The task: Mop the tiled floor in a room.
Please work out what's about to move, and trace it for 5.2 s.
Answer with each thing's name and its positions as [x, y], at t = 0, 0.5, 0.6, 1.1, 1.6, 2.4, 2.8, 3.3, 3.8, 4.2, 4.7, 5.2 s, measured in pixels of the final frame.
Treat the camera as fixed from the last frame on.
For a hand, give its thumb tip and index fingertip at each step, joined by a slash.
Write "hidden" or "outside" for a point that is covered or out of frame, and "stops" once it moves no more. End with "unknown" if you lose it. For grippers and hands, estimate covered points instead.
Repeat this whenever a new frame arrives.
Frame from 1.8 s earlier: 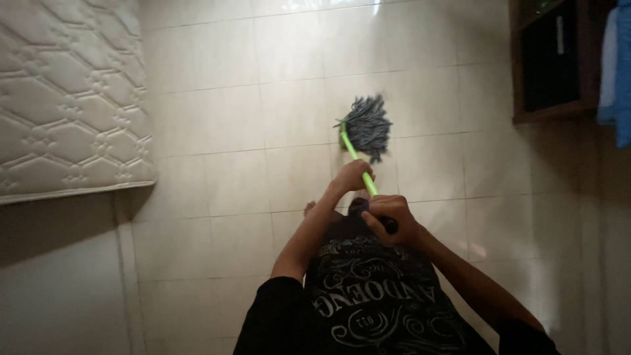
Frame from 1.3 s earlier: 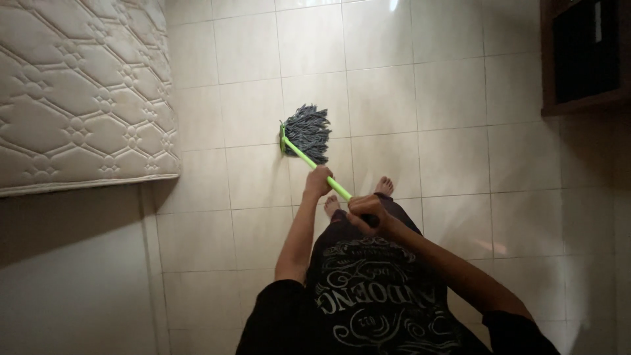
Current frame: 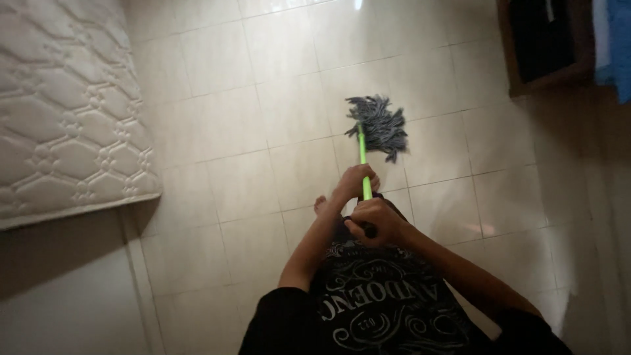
green-handled gray string mop: [363, 147] [289, 160] [281, 162] [320, 160] [416, 161] [312, 192] [259, 194] [335, 185] [377, 183] [340, 193] [276, 202] [336, 192]
left hand: [375, 181]/[369, 182] [324, 188]/[324, 187] [324, 185]/[317, 187] [361, 188]/[359, 186] [426, 191]/[420, 192] [345, 210]/[341, 210] [309, 208]/[308, 205] [373, 211]/[366, 212] [385, 213]/[380, 212] [360, 220]/[355, 219] [318, 218]/[318, 216] [377, 218]/[374, 215]
right hand: [350, 225]/[366, 229] [337, 223]/[356, 225] [335, 222]/[352, 223] [380, 233]/[395, 238] [425, 247]/[435, 251] [353, 271]/[371, 274] [328, 255]/[340, 257] [359, 269]/[375, 277] [347, 274]/[360, 275] [338, 282]/[358, 285] [333, 271]/[348, 273] [396, 279]/[412, 284]

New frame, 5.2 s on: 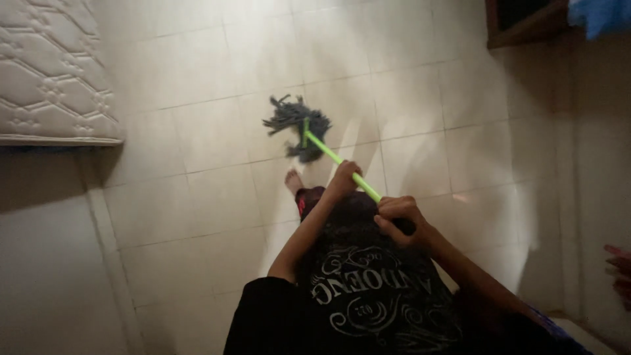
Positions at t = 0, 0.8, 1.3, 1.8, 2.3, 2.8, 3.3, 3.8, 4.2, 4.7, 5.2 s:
green-handled gray string mop: [319, 144] [364, 152] [300, 181] [266, 179] [369, 161] [335, 162] [254, 174] [274, 174] [339, 167] [337, 169] [259, 187]
left hand: [362, 179]/[360, 176] [377, 184]/[369, 184] [332, 202]/[328, 201] [319, 196]/[317, 194] [381, 196]/[376, 195] [356, 194]/[350, 193] [297, 197]/[298, 195] [325, 193]/[321, 194] [367, 193]/[360, 197] [357, 202]/[349, 203] [305, 205]/[299, 208]
right hand: [377, 220]/[393, 225] [355, 232]/[370, 234] [333, 250]/[350, 254] [334, 234]/[338, 233] [348, 242]/[360, 245] [326, 239]/[342, 243] [300, 222]/[311, 223] [331, 220]/[337, 227] [339, 235]/[355, 239] [322, 247]/[338, 250] [293, 242]/[307, 245]

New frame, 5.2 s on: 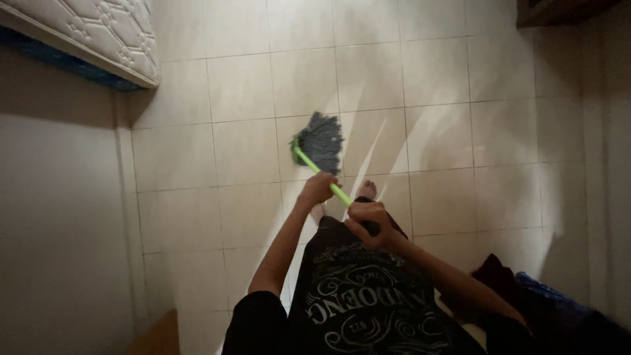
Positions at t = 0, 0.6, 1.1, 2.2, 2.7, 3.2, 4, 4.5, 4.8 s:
green-handled gray string mop: [307, 161] [308, 166] [391, 166] [287, 185] [321, 183] [395, 180] [279, 193] [313, 182] [366, 177]
left hand: [341, 187]/[334, 189] [353, 200]/[353, 198] [408, 201]/[401, 201] [326, 210]/[324, 210] [365, 219]/[364, 218] [403, 213]/[400, 212] [320, 214]/[320, 213] [357, 209]/[355, 205] [387, 204]/[384, 203]
right hand: [348, 220]/[362, 225] [373, 225]/[386, 231] [384, 240]/[397, 245] [342, 240]/[354, 243] [378, 248]/[392, 254] [374, 255]/[385, 260] [345, 234]/[352, 237] [372, 233]/[382, 239] [367, 233]/[380, 237]

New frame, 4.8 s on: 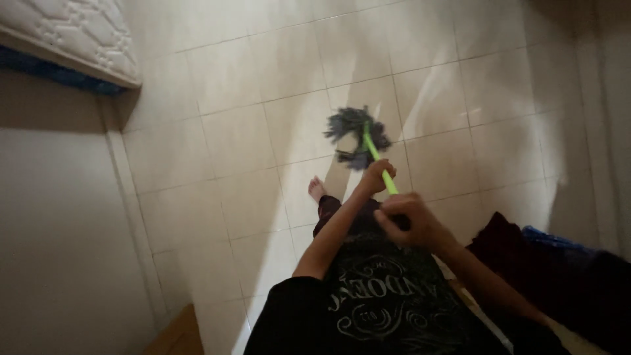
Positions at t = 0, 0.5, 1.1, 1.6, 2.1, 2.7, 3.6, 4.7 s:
green-handled gray string mop: [372, 147] [371, 147] [280, 155] [332, 139] [381, 126] [300, 135] [341, 140] [293, 138]
left hand: [395, 171]/[391, 171] [384, 171]/[377, 172] [321, 176]/[319, 177] [365, 174]/[363, 173] [382, 158]/[377, 154] [327, 167]/[323, 166] [372, 185]/[370, 176] [322, 176]/[323, 172]
right hand: [379, 215]/[394, 219] [374, 227]/[378, 220] [340, 212]/[356, 211] [361, 205]/[379, 208] [349, 205]/[363, 208] [322, 207]/[344, 210] [371, 217]/[390, 228] [336, 215]/[355, 219]

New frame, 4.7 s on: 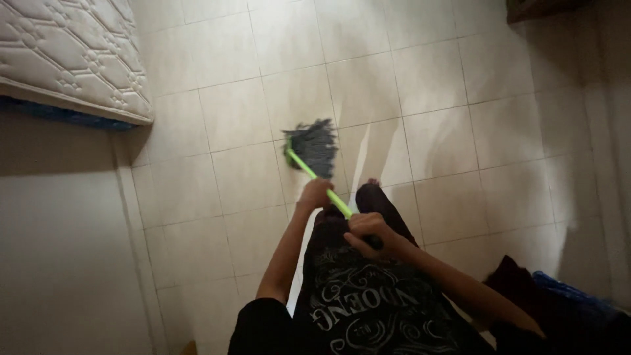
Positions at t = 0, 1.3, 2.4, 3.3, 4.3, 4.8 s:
green-handled gray string mop: [301, 163] [384, 154] [285, 132] [353, 134] [304, 142] [391, 139]
left hand: [332, 198]/[332, 194] [393, 182]/[388, 183] [326, 162]/[325, 163] [366, 170]/[360, 169] [343, 172]/[343, 170] [399, 169]/[390, 168]
right hand: [347, 236]/[366, 239] [365, 228]/[383, 232] [325, 203]/[346, 205] [337, 213]/[357, 214] [345, 223]/[365, 227] [361, 228]/[376, 232]

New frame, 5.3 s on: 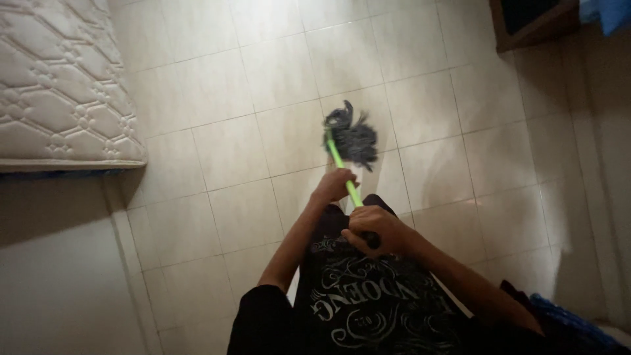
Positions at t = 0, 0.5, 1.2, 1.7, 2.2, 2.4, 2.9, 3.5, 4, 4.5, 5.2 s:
green-handled gray string mop: [335, 154] [245, 155] [325, 135] [347, 139] [248, 146] [237, 145] [321, 122] [339, 121] [229, 123] [256, 132] [356, 107]
left hand: [357, 186]/[352, 186] [288, 182]/[287, 182] [354, 164]/[349, 168] [363, 172]/[356, 172] [290, 168]/[290, 167] [284, 163]/[282, 163] [353, 151]/[348, 149] [354, 158]/[348, 157] [273, 149]/[271, 149] [306, 156]/[303, 155] [368, 138]/[364, 138]
right hand: [345, 235]/[367, 236] [296, 223]/[316, 221] [332, 227]/[351, 228] [332, 227]/[350, 227] [289, 203]/[305, 203] [284, 200]/[298, 199] [324, 197]/[342, 198] [316, 198]/[334, 200] [258, 174]/[276, 177] [294, 189]/[315, 187] [336, 201]/[352, 201]

